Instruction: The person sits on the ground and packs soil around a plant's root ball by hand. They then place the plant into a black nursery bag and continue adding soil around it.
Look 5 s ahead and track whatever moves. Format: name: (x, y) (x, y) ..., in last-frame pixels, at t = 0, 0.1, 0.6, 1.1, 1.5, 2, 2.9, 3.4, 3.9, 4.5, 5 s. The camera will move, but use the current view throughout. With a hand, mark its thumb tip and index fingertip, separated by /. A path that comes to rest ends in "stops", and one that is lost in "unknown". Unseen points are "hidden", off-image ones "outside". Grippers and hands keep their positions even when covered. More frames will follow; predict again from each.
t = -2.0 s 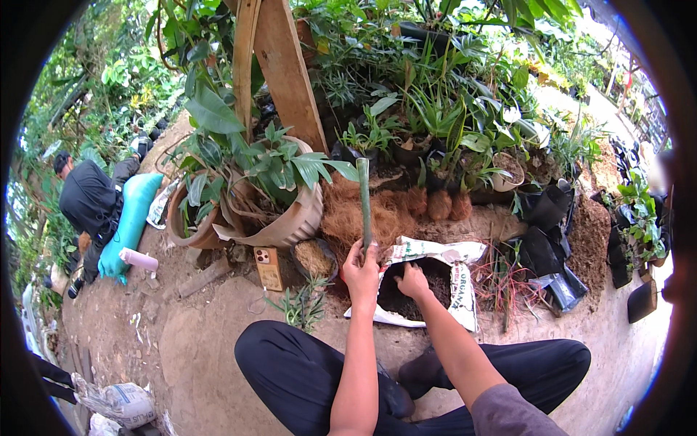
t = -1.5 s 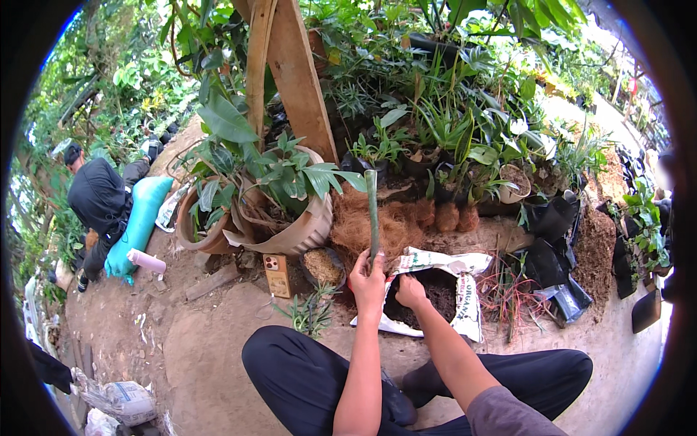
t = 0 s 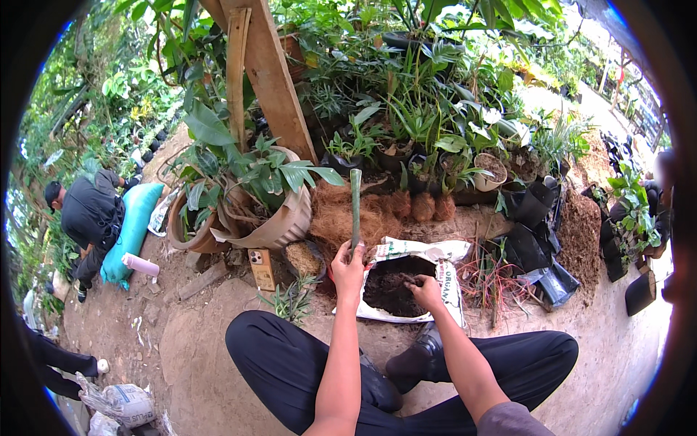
green plant cutting: (356, 214) (357, 213) (367, 219) (368, 221) (367, 221) (368, 221) (374, 225) (396, 248) (387, 234) (382, 232) (380, 226)
left hand: (360, 245)/(361, 244) (362, 245)/(363, 244) (370, 248)/(370, 246) (371, 250)/(372, 249) (370, 249)/(370, 248) (370, 249)/(371, 251) (374, 253)/(376, 254) (404, 267)/(402, 268) (394, 257)/(392, 254) (372, 250)/(387, 248) (367, 251)/(386, 246)
right hand: (407, 284)/(414, 280) (407, 282)/(413, 280) (412, 278)/(414, 275) (422, 273)/(429, 276) (425, 271)/(430, 271) (428, 270)/(432, 270) (426, 265)/(422, 274) (416, 263)/(411, 273) (411, 265)/(401, 266) (425, 262)/(419, 267) (424, 262)/(417, 260)

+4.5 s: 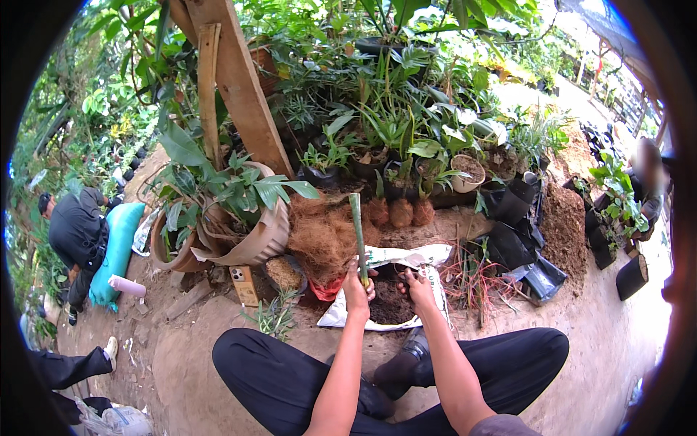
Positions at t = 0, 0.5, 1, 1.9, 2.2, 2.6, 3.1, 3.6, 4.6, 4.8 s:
green plant cutting: (359, 242) (357, 237) (356, 238) (357, 235) (359, 231) (339, 243) (340, 244) (338, 244) (334, 243) (329, 244)
left hand: (351, 261)/(366, 257) (345, 262)/(364, 256) (347, 262)/(363, 252) (360, 263)/(363, 249) (369, 262)/(366, 251) (366, 261)/(365, 256) (370, 264)/(369, 253) (367, 266)/(369, 256) (354, 263)/(362, 252) (346, 264)/(355, 260)
right hand: (406, 269)/(400, 274) (405, 268)/(398, 267) (404, 265)/(394, 269) (406, 265)/(396, 264) (401, 268)/(392, 268) (387, 264)/(376, 263) (388, 265)/(379, 262) (380, 269)/(377, 267) (369, 283)/(365, 269) (364, 292)/(359, 273)

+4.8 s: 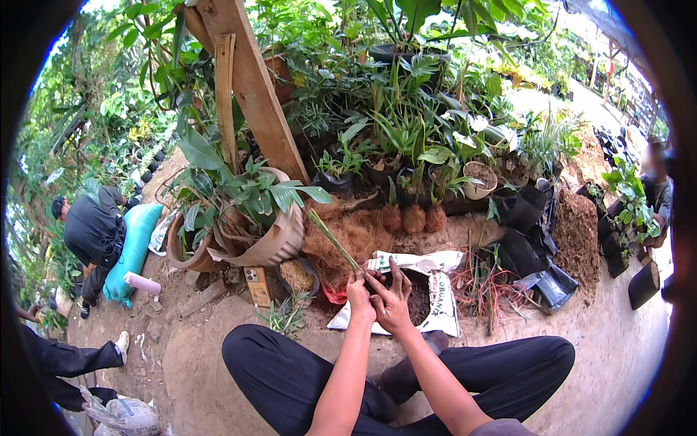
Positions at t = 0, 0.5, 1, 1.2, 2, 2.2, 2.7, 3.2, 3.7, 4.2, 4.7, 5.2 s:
green plant cutting: (341, 247) (325, 253) (321, 251) (315, 251) (343, 240) (334, 238) (321, 243) (338, 245) (359, 247) (364, 246) (369, 238) (348, 245)
left hand: (357, 267)/(366, 264) (329, 270)/(353, 277) (332, 263)/(349, 286) (344, 258)/(349, 284) (363, 261)/(363, 284) (358, 260)/(358, 280) (347, 262)/(351, 281) (358, 261)/(364, 282) (384, 271)/(382, 284) (387, 272)/(385, 286) (374, 266)/(377, 290) (371, 271)/(377, 275)
right hand: (373, 296)/(369, 276) (378, 290)/(376, 273) (370, 295)/(375, 275) (371, 298)/(376, 277) (380, 301)/(381, 279) (390, 306)/(394, 285) (402, 315)/(404, 301) (421, 281)/(418, 280) (423, 270)/(415, 277) (422, 268)/(412, 273) (427, 264)/(418, 283) (412, 276)/(404, 275)

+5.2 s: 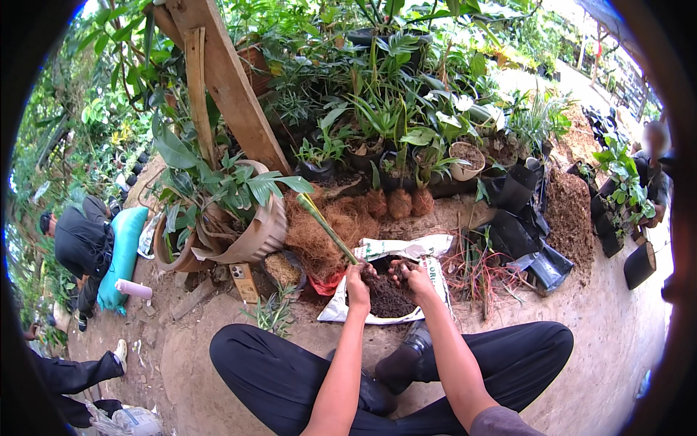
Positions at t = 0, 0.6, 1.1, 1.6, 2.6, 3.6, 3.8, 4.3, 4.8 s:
green plant cutting: (332, 234) (343, 224) (359, 220) (350, 224) (346, 221) (324, 235) (321, 232) (334, 223) (323, 225)
left hand: (357, 261)/(364, 264) (368, 252)/(371, 246) (381, 255)/(384, 249) (376, 255)/(377, 246) (358, 251)/(369, 254) (332, 252)/(353, 261) (352, 248)/(363, 244) (372, 247)/(377, 242) (351, 241)/(363, 258)
right hand: (400, 263)/(392, 262) (399, 266)/(394, 261) (409, 248)/(396, 244) (403, 254)/(389, 245) (372, 272)/(392, 247) (381, 268)/(384, 253) (379, 266)/(382, 249) (383, 257)/(381, 249) (370, 268)/(370, 264)

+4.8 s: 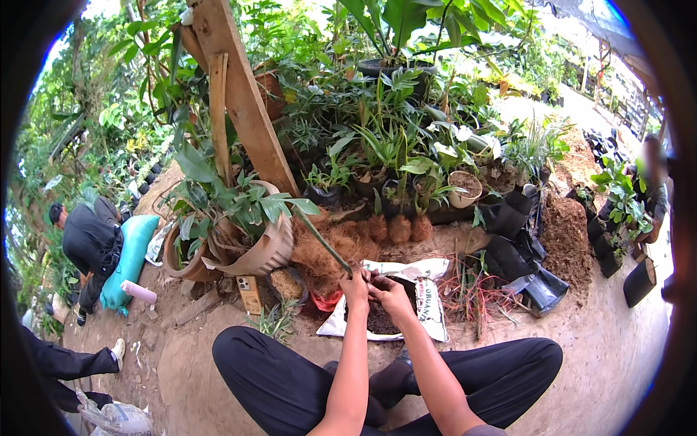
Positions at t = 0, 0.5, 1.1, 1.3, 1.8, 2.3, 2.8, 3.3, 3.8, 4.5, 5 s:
green plant cutting: (327, 244) (314, 251) (330, 246) (335, 244) (339, 243) (301, 264) (297, 263) (301, 259) (301, 261) (321, 258) (331, 254)
left hand: (351, 260)/(362, 276) (338, 256)/(353, 279) (357, 258)/(364, 278) (362, 258)/(371, 275) (362, 258)/(371, 278) (334, 269)/(337, 287) (329, 270)/(329, 291) (334, 269)/(334, 290) (332, 269)/(333, 290) (348, 272)/(347, 291) (359, 271)/(355, 290)
right hand: (368, 285)/(368, 282) (366, 291)/(377, 281) (374, 289)/(384, 275) (377, 285)/(388, 273) (377, 289)/(388, 275) (374, 309)/(392, 290) (388, 317)/(384, 313) (380, 304)/(392, 293) (375, 313)/(384, 303) (393, 289)/(392, 288) (389, 288)/(395, 287)

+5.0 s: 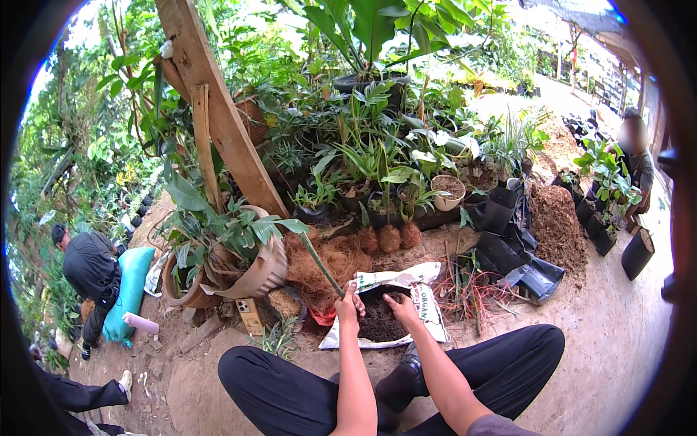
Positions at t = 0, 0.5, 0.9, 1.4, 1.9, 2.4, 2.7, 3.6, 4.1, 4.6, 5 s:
green plant cutting: (325, 269) (329, 270) (334, 269) (347, 268) (354, 262) (344, 264) (345, 266) (367, 268) (343, 278) (350, 267) (354, 263)
left hand: (353, 283)/(351, 301) (357, 283)/(355, 301) (356, 284)/(361, 296) (375, 295)/(375, 292) (377, 292)/(373, 287) (367, 290)/(365, 290) (360, 286)/(364, 295) (381, 293)/(380, 298) (363, 295)/(362, 304) (344, 288)/(366, 302) (345, 286)/(370, 296)
right hand: (385, 296)/(391, 295) (388, 298)/(391, 292) (387, 298)/(390, 290) (388, 296)/(391, 291) (387, 294)/(389, 289) (382, 299)/(387, 293) (384, 296)/(388, 294) (383, 296)/(383, 295) (399, 285)/(395, 288) (395, 288)/(390, 289) (392, 290)/(388, 291)

